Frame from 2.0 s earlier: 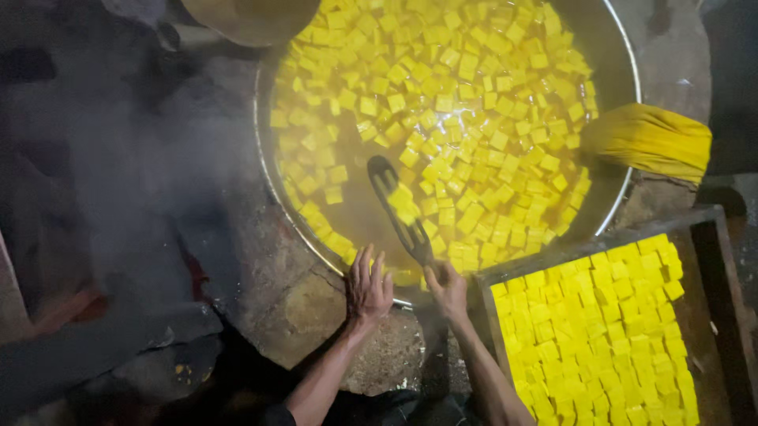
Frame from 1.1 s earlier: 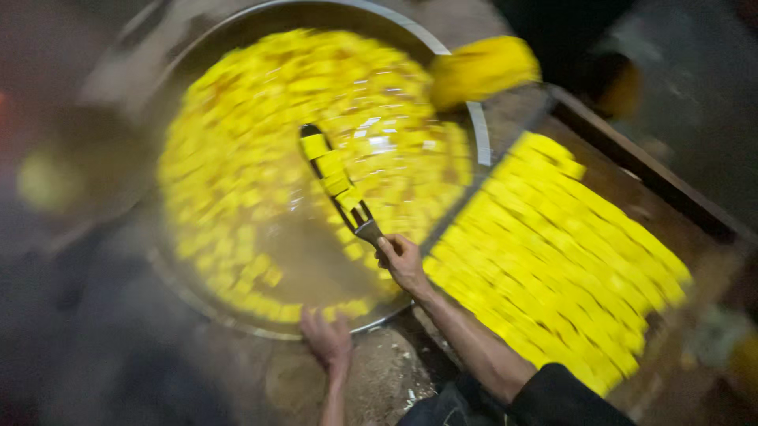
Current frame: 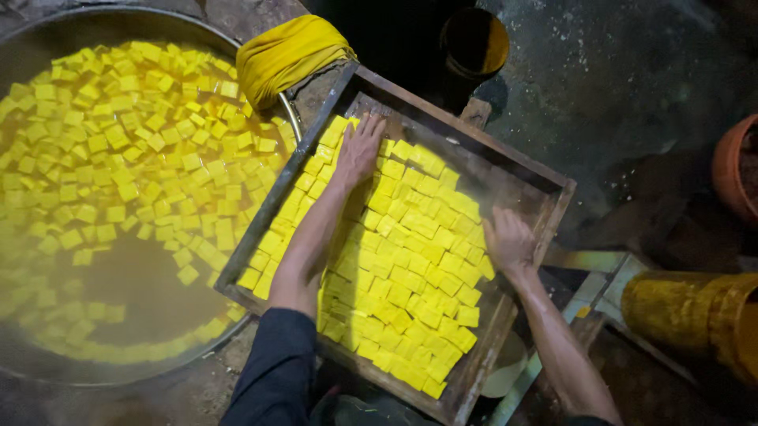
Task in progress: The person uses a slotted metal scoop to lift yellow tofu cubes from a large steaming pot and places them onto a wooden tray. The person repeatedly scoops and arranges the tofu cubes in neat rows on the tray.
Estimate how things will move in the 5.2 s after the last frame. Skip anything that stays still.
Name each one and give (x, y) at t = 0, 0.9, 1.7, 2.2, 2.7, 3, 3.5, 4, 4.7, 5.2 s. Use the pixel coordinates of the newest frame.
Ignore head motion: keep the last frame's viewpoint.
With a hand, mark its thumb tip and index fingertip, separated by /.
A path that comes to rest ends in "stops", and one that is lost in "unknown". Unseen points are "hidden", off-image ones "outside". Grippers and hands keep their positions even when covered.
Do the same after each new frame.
slotted metal scoop: (483, 193) (175, 260) (126, 308) (169, 254) (84, 218) (272, 179) (537, 202) (572, 209) (581, 248) (463, 221)
row of yellow tofu cubes: hidden hidden (85, 305) (148, 241) (65, 207) (260, 172) (523, 185) (497, 197) (474, 181) hidden
left hand: (373, 144)/(384, 118) (173, 344)/(148, 334) (183, 352)/(169, 346) (188, 352)/(174, 344) (181, 355)/(167, 348) (172, 349)/(156, 344) (275, 253)/(265, 237) (477, 181)/(489, 155) (529, 214)/(532, 198) (286, 286)/(268, 272)
right hand: (484, 222)/(496, 209) (248, 290)/(259, 293) (167, 314)/(185, 308) (186, 259)/(210, 256) (153, 248)/(164, 248) (332, 243)/(338, 233) (570, 259)/(583, 254) (596, 258)/(617, 259) (604, 311)/(618, 312) (485, 291)/(485, 294)

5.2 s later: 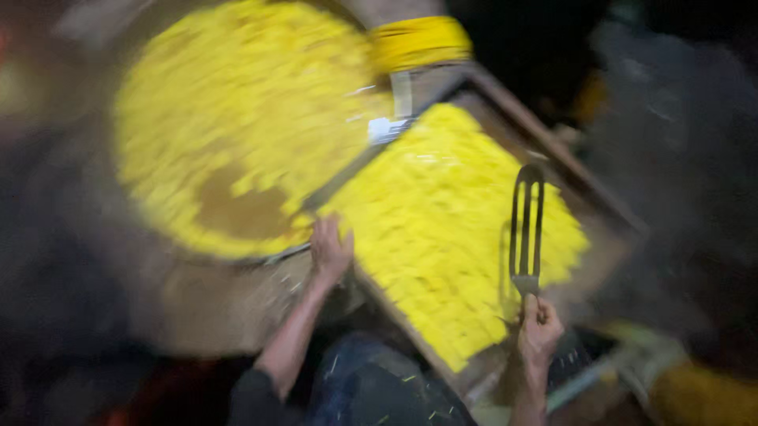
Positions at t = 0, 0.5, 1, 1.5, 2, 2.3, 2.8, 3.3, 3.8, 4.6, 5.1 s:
slotted metal scoop: (527, 231) (262, 221) (233, 172) (260, 215) (227, 203) (212, 187) (271, 209) (223, 158) (368, 125) (533, 175) (531, 185)
row of yellow tofu cubes: hidden hidden (218, 159) (263, 215) (218, 197) (196, 178) (263, 204) (219, 156) (365, 120) (476, 122) (470, 123)
left hand: (357, 233)/(346, 216) (251, 251)/(233, 239) (264, 259)/(247, 249) (267, 261)/(253, 251) (264, 261)/(251, 252) (266, 261)/(254, 252) (263, 261)/(249, 251) (263, 265)/(250, 256) (267, 218)/(255, 203) (455, 115)/(463, 100) (427, 168)/(434, 145)
right hand: (529, 299)/(527, 303) (297, 239)/(311, 242) (252, 203)/(260, 209) (291, 230)/(304, 235) (251, 224)/(267, 232) (235, 204)/(248, 209) (293, 233)/(307, 237) (254, 196)/(266, 193) (407, 178)/(407, 178) (526, 192)/(538, 187) (525, 205)/(537, 200)

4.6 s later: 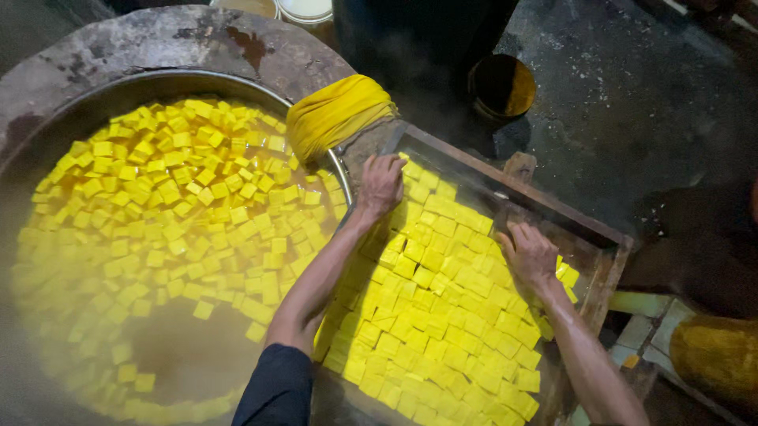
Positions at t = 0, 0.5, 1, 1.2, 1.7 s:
slotted metal scoop: (502, 215) (504, 227) (224, 325) (240, 361) (185, 329)
left hand: (402, 176)/(405, 159) (391, 242)/(390, 216) (220, 406)/(188, 402) (223, 414)/(194, 408) (230, 416)/(203, 407)
right hand: (502, 236)/(512, 227) (506, 250)/(516, 241) (294, 350)/(303, 351) (278, 371)/(296, 363) (201, 344)/(224, 339)

